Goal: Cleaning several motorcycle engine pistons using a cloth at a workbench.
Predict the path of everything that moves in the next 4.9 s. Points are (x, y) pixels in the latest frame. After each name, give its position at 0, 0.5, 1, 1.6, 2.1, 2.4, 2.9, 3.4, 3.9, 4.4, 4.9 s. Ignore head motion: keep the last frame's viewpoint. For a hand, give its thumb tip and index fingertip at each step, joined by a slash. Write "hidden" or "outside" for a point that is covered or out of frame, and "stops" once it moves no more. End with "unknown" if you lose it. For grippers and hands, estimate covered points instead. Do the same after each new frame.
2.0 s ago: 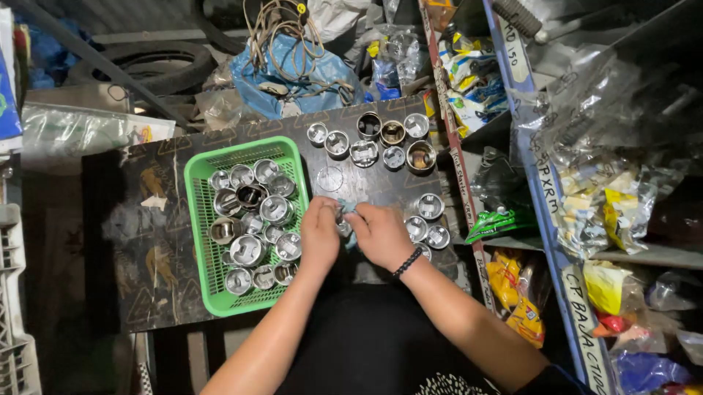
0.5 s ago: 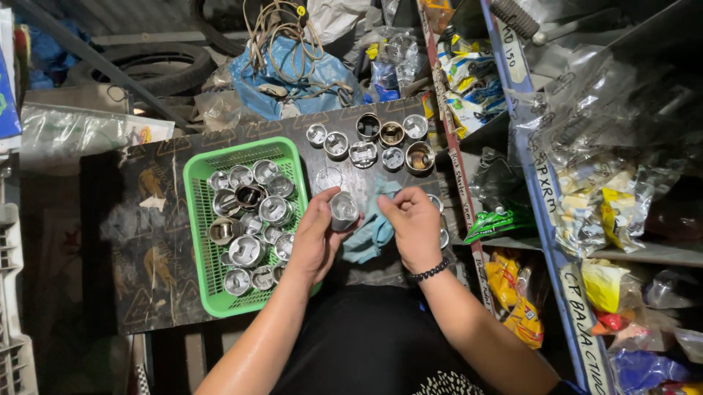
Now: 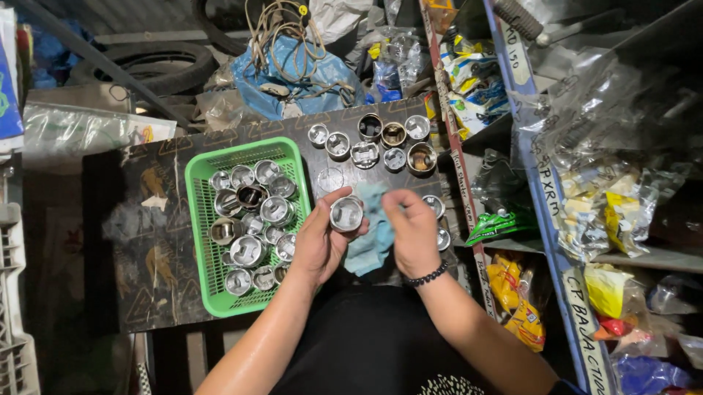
light blue cloth: (371, 233) (378, 225) (358, 217) (381, 233) (372, 236) (384, 224) (378, 219) (398, 212) (376, 226) (368, 212) (372, 222)
small silver piston: (346, 214) (346, 218) (346, 217) (360, 206) (356, 215) (361, 211) (358, 214) (365, 208) (351, 220) (351, 227) (355, 225)
left hand: (319, 199)/(348, 190) (315, 198)/(349, 192) (332, 204)/(349, 191) (356, 216)/(352, 191) (372, 232)/(356, 194) (385, 240)/(360, 187) (374, 235)/(358, 184) (378, 229)/(361, 188) (375, 221)/(360, 198) (368, 234)/(359, 212) (370, 236)/(353, 213)
right hand: (388, 195)/(384, 199) (393, 202)/(386, 211) (358, 223)/(359, 227) (407, 188)/(386, 197) (370, 220)/(373, 219) (395, 197)/(382, 208) (377, 219)/(379, 227) (412, 186)/(400, 193) (372, 217)/(375, 207) (378, 203)/(380, 218) (385, 200)/(376, 213)

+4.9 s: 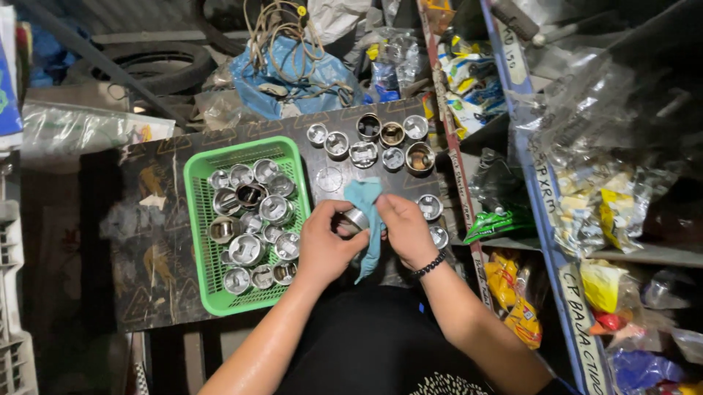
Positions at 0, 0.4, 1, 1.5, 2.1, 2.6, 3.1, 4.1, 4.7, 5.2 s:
light blue cloth: (368, 219) (357, 212) (313, 239) (278, 222) (267, 213) (274, 215) (323, 172) (360, 215) (371, 235) (404, 198)
small silver piston: (350, 222) (340, 221) (282, 223) (249, 184) (252, 170) (257, 170) (250, 169) stops
large silver piston: (364, 154) (364, 154) (364, 154) (364, 154) (364, 154) (364, 154) (364, 154) (348, 176) (352, 203) (361, 204)
left hand: (366, 234)/(349, 211) (355, 236)/(338, 202) (296, 238)/(277, 206) (257, 188)/(237, 173) (259, 173)/(242, 158) (267, 174)/(244, 162) (316, 174)/(307, 154) (352, 196)/(337, 165) (361, 223)/(354, 181) (376, 217)/(362, 178)
right hand: (380, 198)/(372, 211) (354, 212)/(365, 221) (301, 225)/(313, 233) (255, 185)/(261, 177) (257, 167)/(259, 165) (266, 170)/(266, 165) (310, 163)/(314, 162) (353, 184)/(353, 173) (360, 211)/(357, 205) (420, 162)/(403, 158)

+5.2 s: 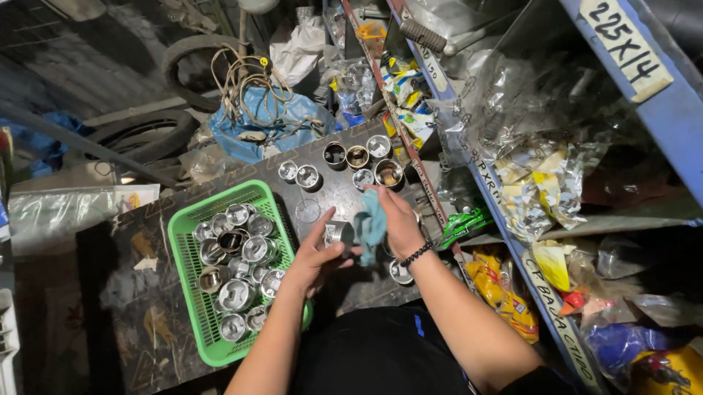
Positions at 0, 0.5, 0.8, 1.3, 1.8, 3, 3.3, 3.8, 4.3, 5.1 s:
light blue cloth: (370, 225) (320, 243) (325, 243) (341, 264) (335, 253) (338, 254) (343, 261) (337, 272) (346, 278) (351, 276)
large silver piston: (338, 235) (319, 244) (325, 250) (318, 248) (326, 250) stops
left hand: (345, 247)/(332, 211) (301, 223)/(324, 211) (308, 228)/(336, 223) (298, 227)/(324, 217) (312, 227)/(332, 220) (316, 227)/(330, 223) (319, 228)/(335, 224) (312, 224)/(334, 222) (315, 225)/(334, 224) (320, 229)/(338, 227)
right hand: (379, 189)/(365, 187) (323, 259)/(317, 250) (326, 254)/(323, 252) (322, 258)/(325, 258) (319, 245)/(323, 249) (330, 244)/(329, 236) (336, 245)/(337, 242) (325, 260)/(322, 259) (334, 266)/(330, 264) (340, 260)/(338, 258)

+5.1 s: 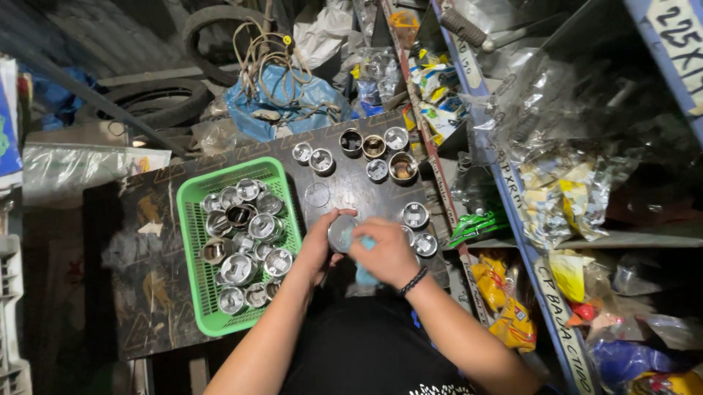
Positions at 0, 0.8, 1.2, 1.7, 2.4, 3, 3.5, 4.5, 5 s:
light blue cloth: (365, 259) (366, 247) (362, 245) (355, 252) (351, 251) (344, 238) (352, 241) (362, 226) (364, 228)
large silver piston: (343, 234) (343, 229) (341, 231) (344, 229) (331, 236) (327, 231) (337, 231) (346, 230) (349, 229)
left hand: (335, 210)/(352, 210) (333, 207)/(348, 200) (330, 208)/(346, 203) (334, 212)/(352, 200) (319, 219)/(331, 210) (308, 218)/(318, 207) (324, 216)/(331, 206) (336, 212)/(346, 206) (338, 211)/(346, 205)
right hand: (354, 242)/(352, 240) (359, 230)/(357, 225) (357, 234)/(354, 228) (347, 241)/(343, 235) (341, 237)/(339, 232) (337, 240)/(334, 225) (348, 239)/(344, 230) (355, 220)/(353, 210) (357, 223)/(354, 214)

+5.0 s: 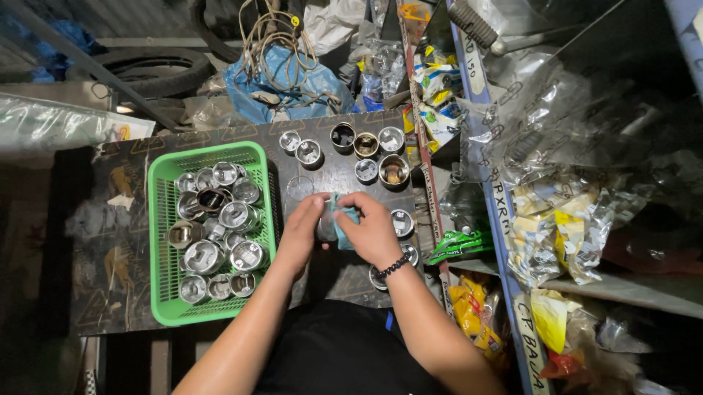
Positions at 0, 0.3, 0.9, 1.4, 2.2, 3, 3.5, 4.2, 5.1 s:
light blue cloth: (345, 223) (340, 232) (341, 211) (331, 217) (327, 219) (341, 236) (325, 231) (340, 233) (334, 239)
left hand: (317, 200)/(329, 195) (308, 197)/(319, 192) (316, 201)/(329, 198) (308, 201)/(321, 193) (299, 202)/(315, 192) (291, 199)/(321, 189) (304, 204)/(325, 195) stops
right hand: (337, 216)/(336, 206) (335, 226)/(334, 216) (337, 218)/(331, 209) (332, 232)/(324, 225) (328, 229)/(321, 207) (329, 215)/(328, 203) (320, 231)/(316, 220) (332, 217)/(332, 208) (330, 229)/(328, 219)

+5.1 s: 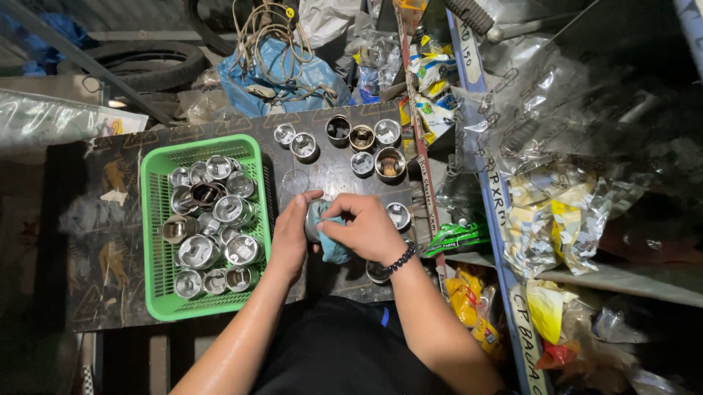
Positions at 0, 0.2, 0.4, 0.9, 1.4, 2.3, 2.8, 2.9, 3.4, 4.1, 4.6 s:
light blue cloth: (331, 236) (328, 225) (335, 230) (327, 218) (340, 223) (321, 229) (314, 238) (319, 248) (310, 247) (322, 237) (311, 242)
large silver piston: (315, 221) (314, 218) (310, 217) (312, 210) (317, 207) (310, 215) (301, 214) (296, 215) (296, 227) (296, 230) (286, 223)
left hand: (300, 198)/(321, 195) (296, 195)/(319, 193) (285, 193)/(313, 189) (288, 186)/(311, 183) (295, 186)/(315, 183) (302, 192)/(315, 182) (287, 193)/(301, 177) (283, 195)/(296, 177) (280, 204)/(298, 189) (283, 208)/(303, 193) (267, 200)/(291, 185)
right hand: (327, 225)/(324, 216) (323, 217)/(321, 209) (329, 217)/(326, 207) (325, 219)/(316, 197) (333, 208)/(330, 196) (317, 211)/(318, 203) (305, 224)/(305, 219) (312, 231)/(310, 223) (305, 231)/(301, 222) (311, 220)/(313, 216) (299, 225)/(298, 217)

